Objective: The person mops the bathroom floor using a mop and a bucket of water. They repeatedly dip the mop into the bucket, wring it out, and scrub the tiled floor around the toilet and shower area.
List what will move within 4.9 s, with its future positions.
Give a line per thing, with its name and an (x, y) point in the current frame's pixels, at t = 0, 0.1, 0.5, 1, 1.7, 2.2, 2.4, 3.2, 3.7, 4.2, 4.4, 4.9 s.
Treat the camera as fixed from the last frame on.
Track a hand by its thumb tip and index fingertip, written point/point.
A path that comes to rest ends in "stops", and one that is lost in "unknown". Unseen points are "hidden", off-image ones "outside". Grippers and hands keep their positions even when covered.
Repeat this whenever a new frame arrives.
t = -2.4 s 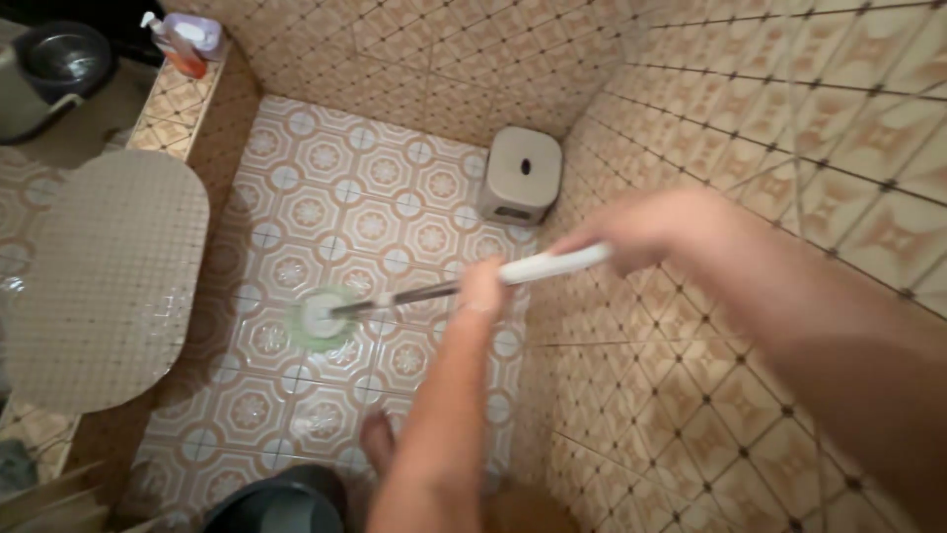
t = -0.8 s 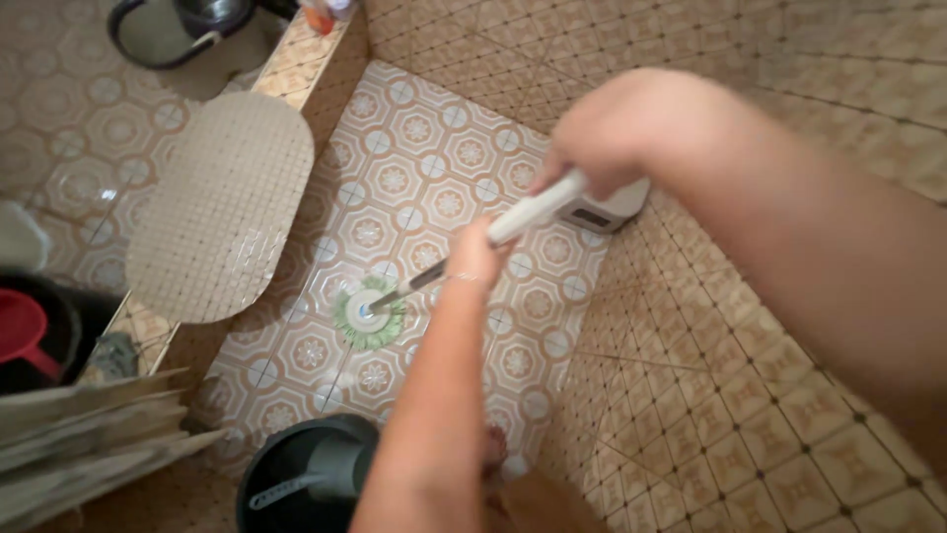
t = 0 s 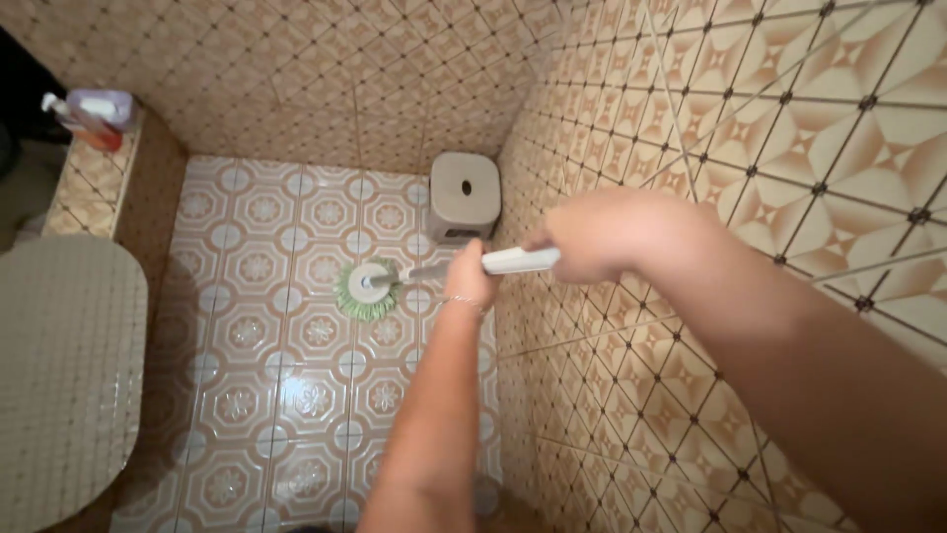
spin mop with green head and white handle: (436, 271) (421, 260) (365, 209) (354, 195) (348, 192) (461, 245) (430, 231) (277, 194) (194, 188) (145, 193) (74, 227) (23, 434)
left hand: (500, 269)/(485, 251) (486, 258)/(471, 243) (444, 212)/(434, 197) (420, 250)/(420, 237) (397, 233)/(389, 222) (516, 312)/(515, 283) (462, 292)/(467, 278) (332, 243)/(332, 222) (300, 216)/(291, 193) (252, 167)/(228, 161) (179, 178)/(143, 171) (129, 352)/(86, 348)
right hand: (569, 270)/(527, 252) (538, 244)/(504, 244) (454, 166)/(435, 164) (435, 219)/(425, 203) (419, 255)/(407, 225) (539, 309)/(527, 279) (476, 286)/(473, 282) (361, 257)/(334, 227) (325, 162)/(277, 164) (227, 58)/(184, 101) (107, 65)/(86, 123) (23, 249)/(3, 314)

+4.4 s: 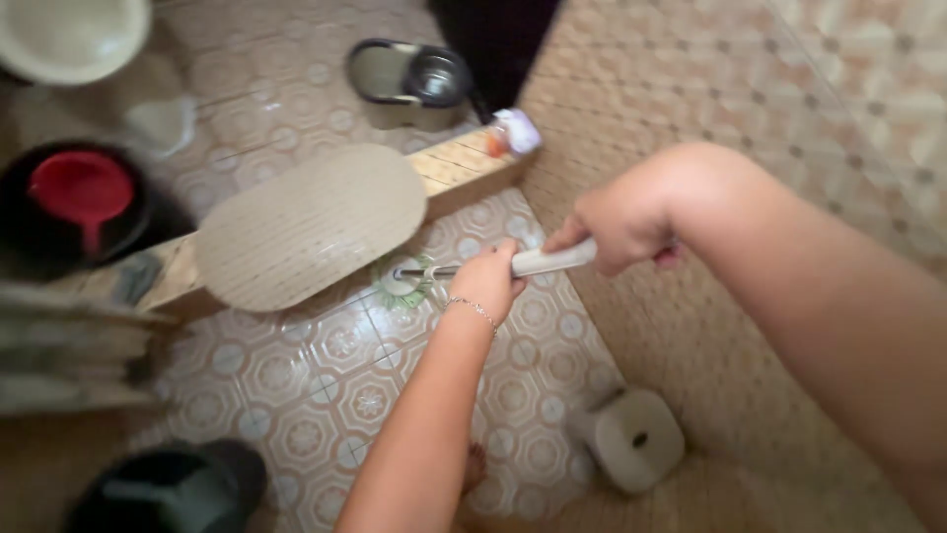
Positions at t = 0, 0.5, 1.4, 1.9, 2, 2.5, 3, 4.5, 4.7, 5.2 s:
spin mop with green head and white handle: (451, 271) (283, 318) (332, 321) (155, 428) outside outside outside outside outside outside
black water bucket with gray dipper: (166, 492) (166, 492) (166, 492) (166, 492) (166, 492) (166, 492) (166, 492) (220, 514) (256, 518) outside
left hand: (524, 285)/(514, 259) (367, 312)/(357, 283) (391, 289)/(371, 277) (240, 381)/(184, 390) (177, 409)/(124, 427) outside outside outside outside outside
right hand: (607, 279)/(542, 261) (423, 276)/(367, 279) (442, 235)/(401, 259) (146, 353)/(91, 375) outside outside outside outside outside outside

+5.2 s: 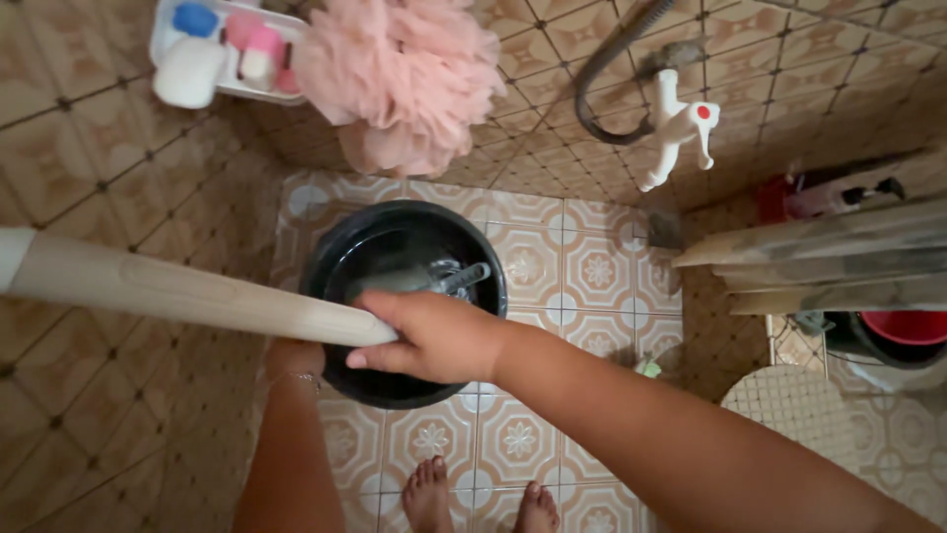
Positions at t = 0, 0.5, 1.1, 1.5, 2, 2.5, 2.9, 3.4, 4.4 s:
spin mop with green head and white handle: (340, 324) (442, 326) outside outside (668, 527) (669, 532) outside outside outside
black water bucket with gray dipper: (402, 296) (394, 337) stops
left hand: (319, 320)/(308, 310) (396, 317)/(378, 248) (692, 463)/(720, 444) (653, 483)/(641, 462) (631, 526)/(586, 488) (636, 511)/(582, 471) (685, 510)/(613, 460) outside/(714, 505) outside/(735, 503)
right hand: (354, 368)/(361, 332) (417, 415)/(421, 320) unknown

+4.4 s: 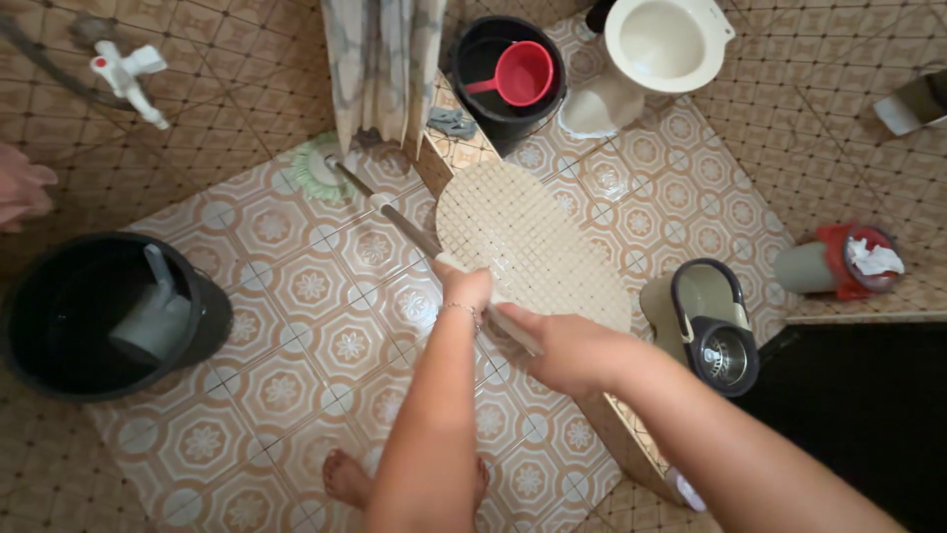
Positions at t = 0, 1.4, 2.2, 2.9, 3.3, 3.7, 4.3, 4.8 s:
spin mop with green head and white handle: (432, 252) (358, 269) (314, 243) (111, 349) (133, 363) (129, 362) (143, 332) (131, 288)
black water bucket with gray dipper: (115, 317) (115, 317) (115, 317) (115, 317) (115, 317) (106, 347) (133, 327) (194, 261)
left hand: (489, 270)/(441, 258) (434, 280)/(428, 286) (332, 229)/(353, 237) (77, 324)/(114, 325) (82, 374)/(96, 371) (134, 332)/(137, 336) (157, 299)/(156, 303) (146, 257)/(158, 254)
right hand: (531, 367)/(502, 301) (496, 367)/(424, 318) (281, 325)/(238, 337) (71, 306)/(61, 305) (187, 296)/(181, 291) (204, 307)/(195, 300) (216, 273)/(200, 271) (263, 205)/(249, 202)

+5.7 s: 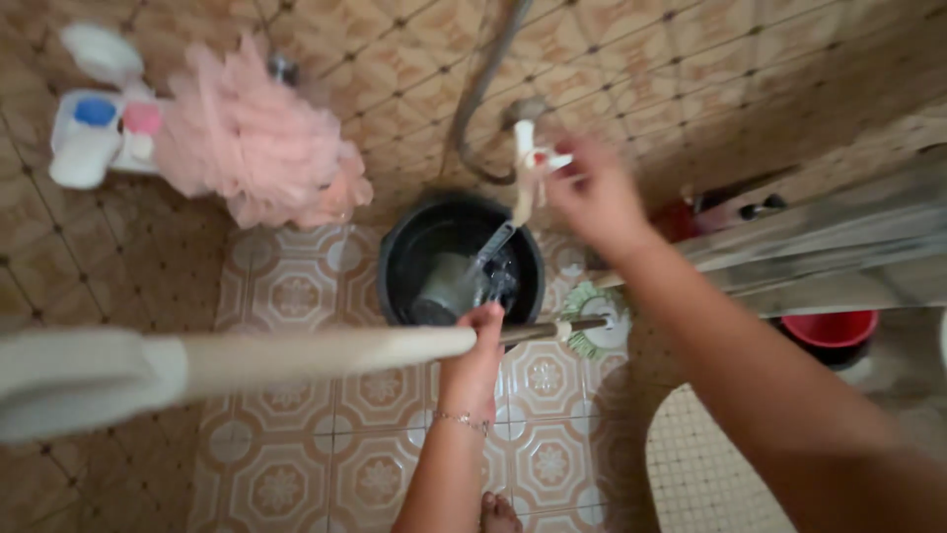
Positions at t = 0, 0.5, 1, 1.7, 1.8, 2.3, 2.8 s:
spin mop with green head and white handle: (451, 342) (443, 345) (459, 344) (487, 335) (519, 326) outside outside
left hand: (497, 313)/(496, 314) (488, 315)/(488, 317) (509, 314)/(508, 320) (552, 315)/(542, 315) (598, 317)/(574, 293) outside outside
right hand: (541, 183)/(552, 142) (511, 207)/(498, 164) (500, 237)/(499, 183) (547, 259)/(517, 205) (650, 278)/(567, 186) unknown

